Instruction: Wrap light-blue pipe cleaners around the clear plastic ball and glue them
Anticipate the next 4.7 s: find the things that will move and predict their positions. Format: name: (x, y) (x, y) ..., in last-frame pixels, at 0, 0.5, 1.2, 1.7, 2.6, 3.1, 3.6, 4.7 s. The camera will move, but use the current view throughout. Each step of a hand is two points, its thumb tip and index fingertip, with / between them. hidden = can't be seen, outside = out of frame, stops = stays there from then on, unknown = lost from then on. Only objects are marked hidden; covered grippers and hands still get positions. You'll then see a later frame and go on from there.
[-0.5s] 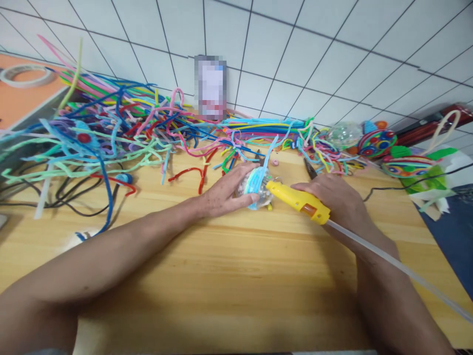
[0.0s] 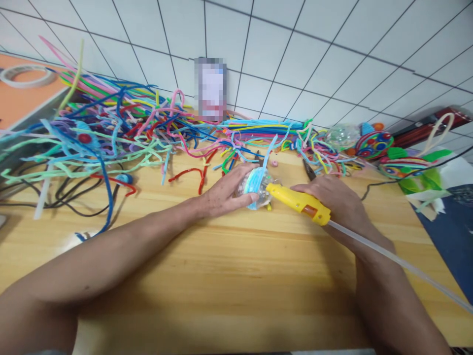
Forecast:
right hand: (294, 198)/(288, 192) (297, 194)/(292, 188) (301, 193)/(292, 190) (301, 194)/(291, 193) (294, 200)/(297, 202) (299, 194)/(289, 181) (299, 196)/(288, 189) unknown

